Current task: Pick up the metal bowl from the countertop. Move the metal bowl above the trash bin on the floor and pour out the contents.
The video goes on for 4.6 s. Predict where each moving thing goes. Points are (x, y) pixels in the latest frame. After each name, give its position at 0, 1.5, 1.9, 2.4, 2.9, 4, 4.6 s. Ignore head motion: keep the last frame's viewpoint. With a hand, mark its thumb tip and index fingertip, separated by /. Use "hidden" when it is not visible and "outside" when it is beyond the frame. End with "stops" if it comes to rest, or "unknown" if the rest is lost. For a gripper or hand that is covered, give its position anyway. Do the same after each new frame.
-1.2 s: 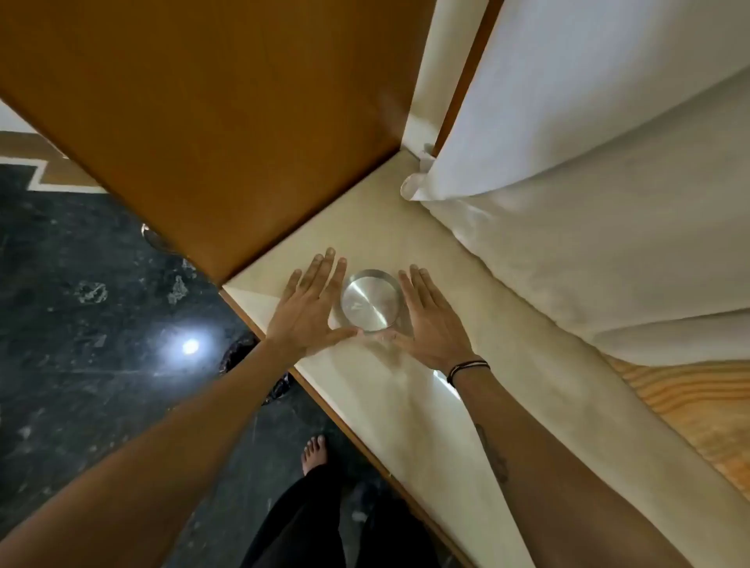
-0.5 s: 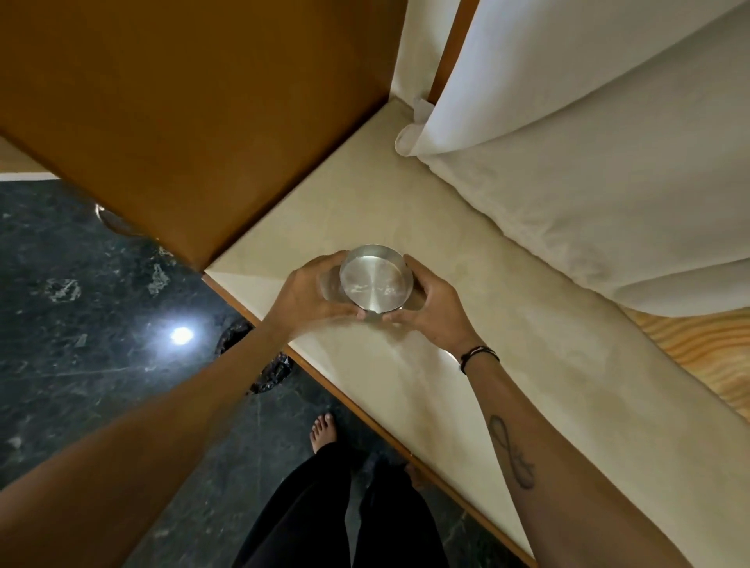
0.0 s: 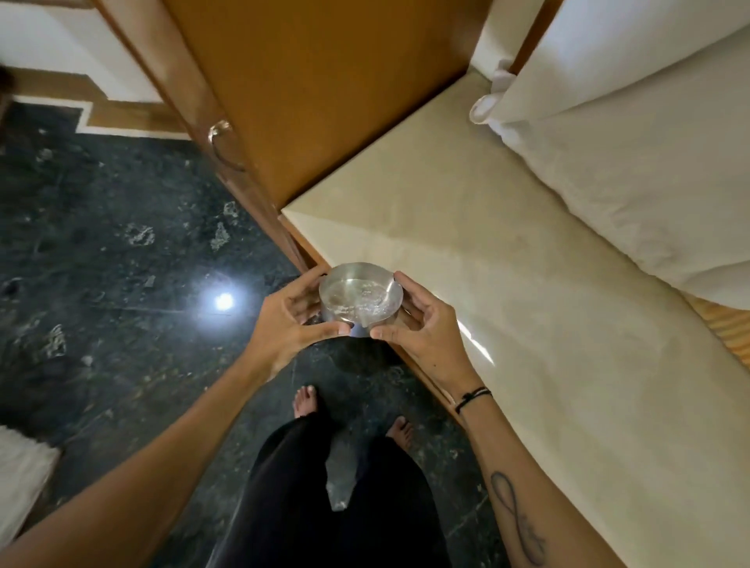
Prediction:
round metal bowl: (360, 297) (302, 306) (301, 306) (299, 307) (296, 308) (296, 312) (304, 311)
left hand: (345, 333)/(328, 272) (285, 297)/(288, 304) (282, 295)/(292, 300) unknown
right hand: (374, 334)/(397, 274) (306, 307)/(307, 312) (302, 311)/(323, 307) (280, 327)/(285, 293) (279, 332)/(286, 294) (297, 331)/(295, 299) (287, 336)/(285, 300)

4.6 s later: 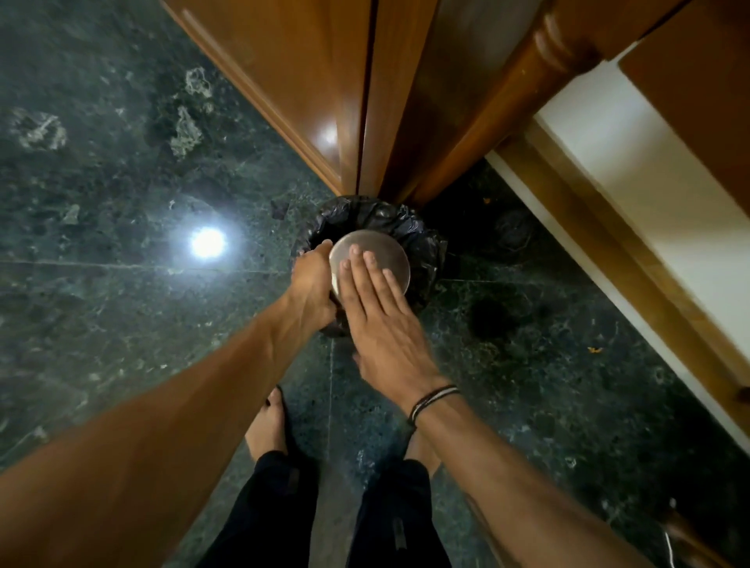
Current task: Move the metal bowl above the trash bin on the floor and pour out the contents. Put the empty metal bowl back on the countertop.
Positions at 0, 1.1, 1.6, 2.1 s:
round metal bowl: (370, 268) (358, 278) hidden hidden
left hand: (330, 242)/(351, 254) (308, 231)/(335, 251) unknown
right hand: (351, 326)/(350, 249) (369, 287)/(421, 244) unknown

